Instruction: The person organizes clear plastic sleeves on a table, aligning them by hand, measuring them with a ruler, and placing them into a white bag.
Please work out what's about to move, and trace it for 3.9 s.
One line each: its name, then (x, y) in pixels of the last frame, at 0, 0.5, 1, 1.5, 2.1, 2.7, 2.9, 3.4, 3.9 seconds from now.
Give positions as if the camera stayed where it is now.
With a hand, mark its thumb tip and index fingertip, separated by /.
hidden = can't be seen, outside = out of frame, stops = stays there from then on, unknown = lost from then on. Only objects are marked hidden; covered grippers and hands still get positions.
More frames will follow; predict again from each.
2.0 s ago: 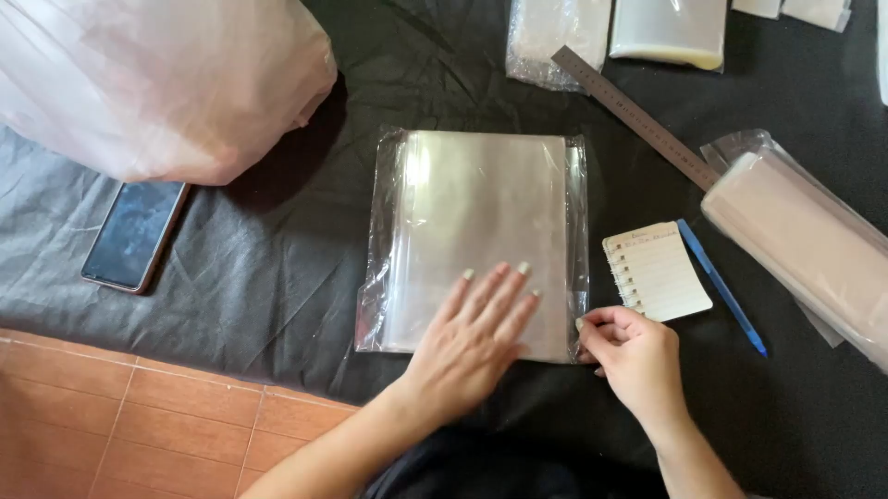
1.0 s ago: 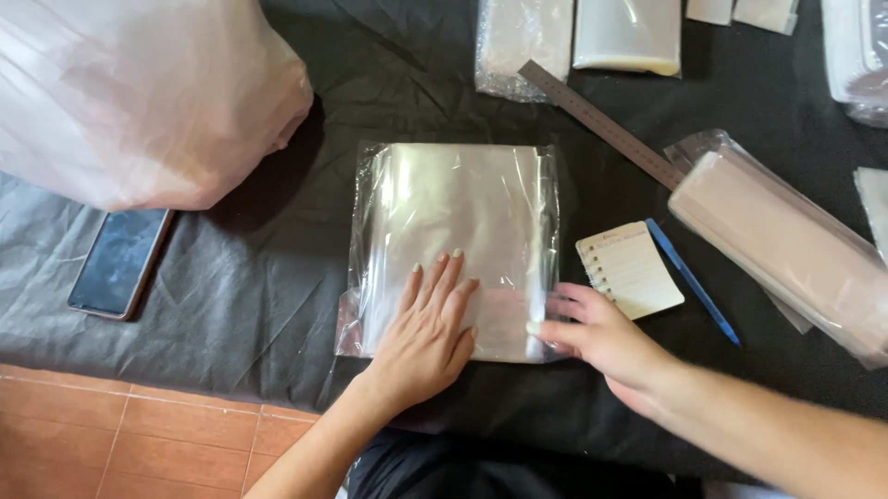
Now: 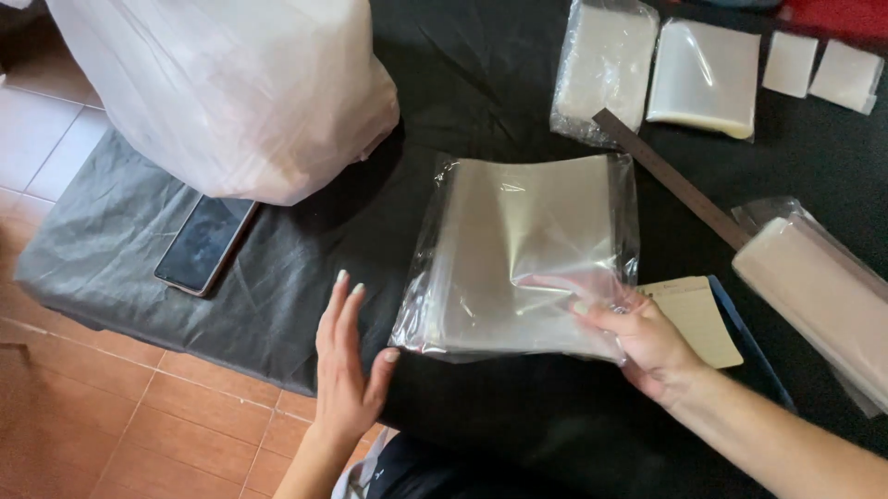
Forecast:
wide pack of clear plastic sleeves: (524, 258) (516, 16) (471, 51) (475, 61) stops
folded pack of clear plastic sleeves: (821, 302) (821, 302) (821, 302) (821, 302) (821, 302) (831, 334) (829, 340) outside (544, 300)
left hand: (390, 353)/(357, 292) (333, 323)/(326, 287) (327, 322)/(332, 282) (332, 316)/(337, 283) (595, 332)/(602, 290) (640, 335)/(646, 291) (624, 333)/(624, 289) (677, 313)/(675, 292) (564, 283)/(534, 256)
right hand: (579, 313)/(581, 284) (571, 66)/(569, 40) (495, 88)/(524, 69) (549, 62)/(577, 42) (847, 370)/(858, 312) (825, 301)/(839, 281) (817, 328)/(835, 296) outside (562, 265)/(557, 264)

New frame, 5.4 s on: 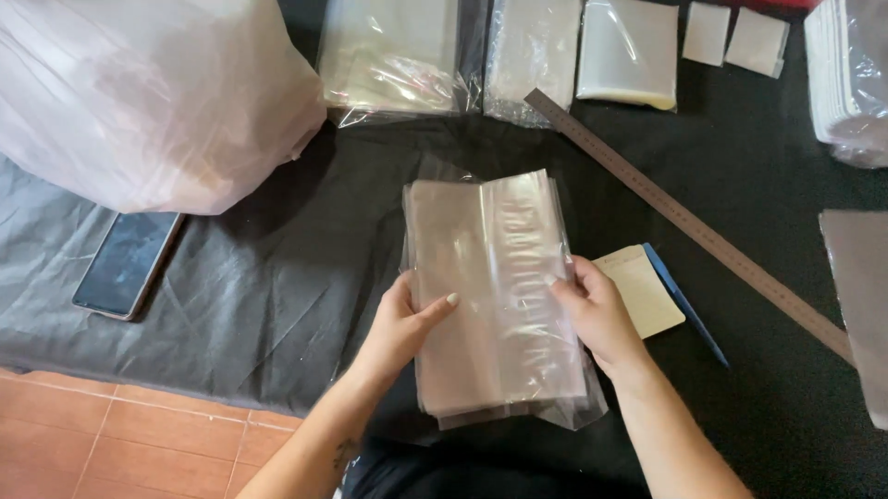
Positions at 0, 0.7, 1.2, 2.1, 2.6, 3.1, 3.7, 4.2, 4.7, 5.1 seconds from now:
folded pack of clear plastic sleeves: (494, 295) (481, 291) (483, 282) (497, 287) (514, 294) (576, 300) (566, 288) (470, 309) stops
left hand: (455, 298)/(440, 284) (461, 356)/(452, 306) (457, 399)/(473, 302) (501, 229)/(512, 177) (494, 220)/(485, 159) (381, 193)/(368, 183) (410, 239)/(392, 227) (410, 235)/(406, 216) (419, 227)/(414, 221) (419, 229)/(415, 234)
right hand: (544, 283)/(544, 254) (513, 338)/(539, 284) (553, 437)/(545, 341) (611, 360)/(635, 315) unknown

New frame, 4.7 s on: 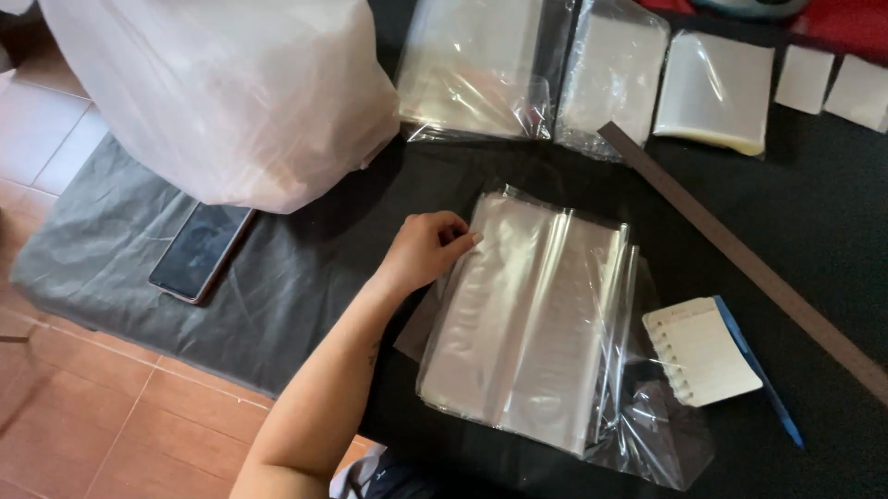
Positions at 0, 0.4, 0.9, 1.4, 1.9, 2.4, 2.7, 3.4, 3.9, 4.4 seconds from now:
folded pack of clear plastic sleeves: (527, 330) (524, 330) (523, 321) (534, 300) (524, 335) (533, 317) stops
roll of clear packing tape: hidden hidden (189, 353) (361, 198) (403, 167) (594, 326) (574, 316) (588, 317) stops
left hand: (472, 243)/(467, 237) (471, 246)/(467, 250) (466, 238)/(464, 243) (489, 239)/(470, 243) (484, 276)/(468, 259) (251, 405)/(204, 335) (264, 337)/(257, 296) (670, 365)/(673, 338) (470, 292)/(485, 285) (381, 282)/(362, 295)
right hand: (800, 386)/(792, 366) (580, 375)/(595, 324) (535, 404)/(540, 334) (359, 243)/(359, 195) (391, 221)/(427, 129) (597, 378)/(565, 272) (561, 352)/(551, 249) (806, 481)/(789, 315) (710, 407)/(696, 322) (696, 366)/(684, 337)

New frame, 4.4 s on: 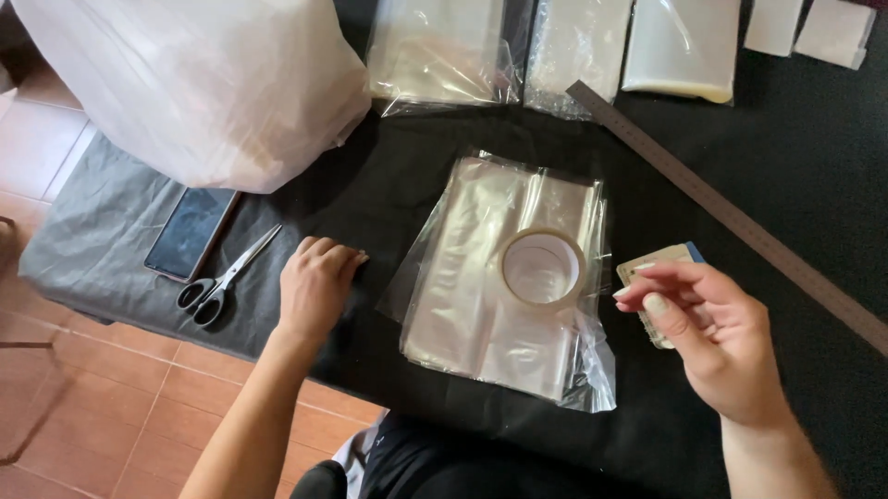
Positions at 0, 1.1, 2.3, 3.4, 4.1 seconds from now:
roll of clear packing tape: (541, 268) (541, 268) (559, 302) (594, 318) (567, 333)
black-handled scissors: (225, 281) (515, 268) (631, 335) (652, 366) (626, 380)
left hand: (364, 256)/(347, 269) (491, 247)/(474, 231) (548, 359)/(544, 352) (593, 349)/(610, 328) (501, 310)/(557, 266)
right hand: (652, 304)/(641, 279) (550, 344)/(555, 247) (579, 363)/(582, 320) (593, 391)/(604, 379) (558, 400)/(624, 342)

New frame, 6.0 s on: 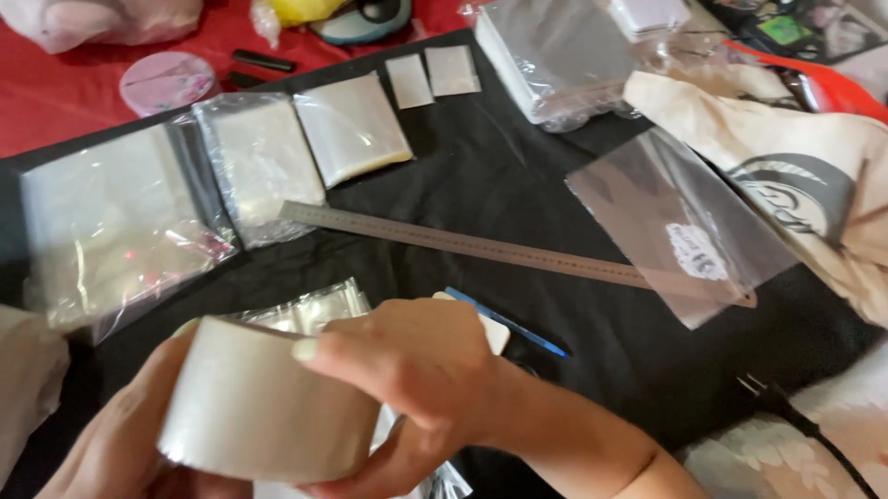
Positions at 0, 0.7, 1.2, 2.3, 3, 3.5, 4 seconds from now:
roll of clear packing tape: (271, 402) (328, 366) (330, 341) (325, 347) (327, 346) (330, 344) (335, 339)
left hand: (235, 457)/(200, 333) (237, 384)/(224, 313) (280, 322)/(274, 267) (284, 324)/(257, 312) (247, 356)/(214, 305) (252, 356)/(221, 303) (261, 351)/(226, 299)
right hand: (289, 476)/(314, 350) (349, 429)/(396, 316) (314, 427)/(377, 344) (348, 472)/(354, 313) (350, 423)/(413, 318) (347, 425)/(413, 333) (348, 420)/(435, 356)

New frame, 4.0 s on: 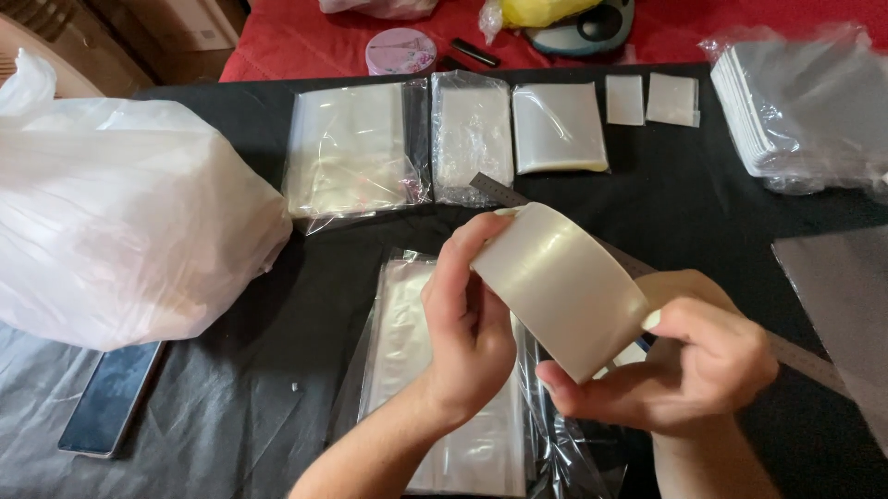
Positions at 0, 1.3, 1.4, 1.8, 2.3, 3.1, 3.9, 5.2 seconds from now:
roll of clear packing tape: (561, 291) (556, 291) (554, 288) (553, 291) (568, 245) (579, 254) (579, 253) (480, 352)
left hand: (492, 277)/(497, 224) (489, 277)/(496, 223) (489, 277)/(493, 223) (488, 278)/(493, 224) (448, 250)/(473, 188) (478, 277)/(491, 278) (485, 282)/(496, 277) (422, 304)/(487, 272)
right hand: (542, 364)/(641, 344) (536, 366)/(631, 331) (537, 367)/(646, 352) (535, 376)/(638, 336) (573, 331)/(594, 290) (539, 334)/(562, 296) (534, 334)/(562, 301) (485, 368)/(480, 355)

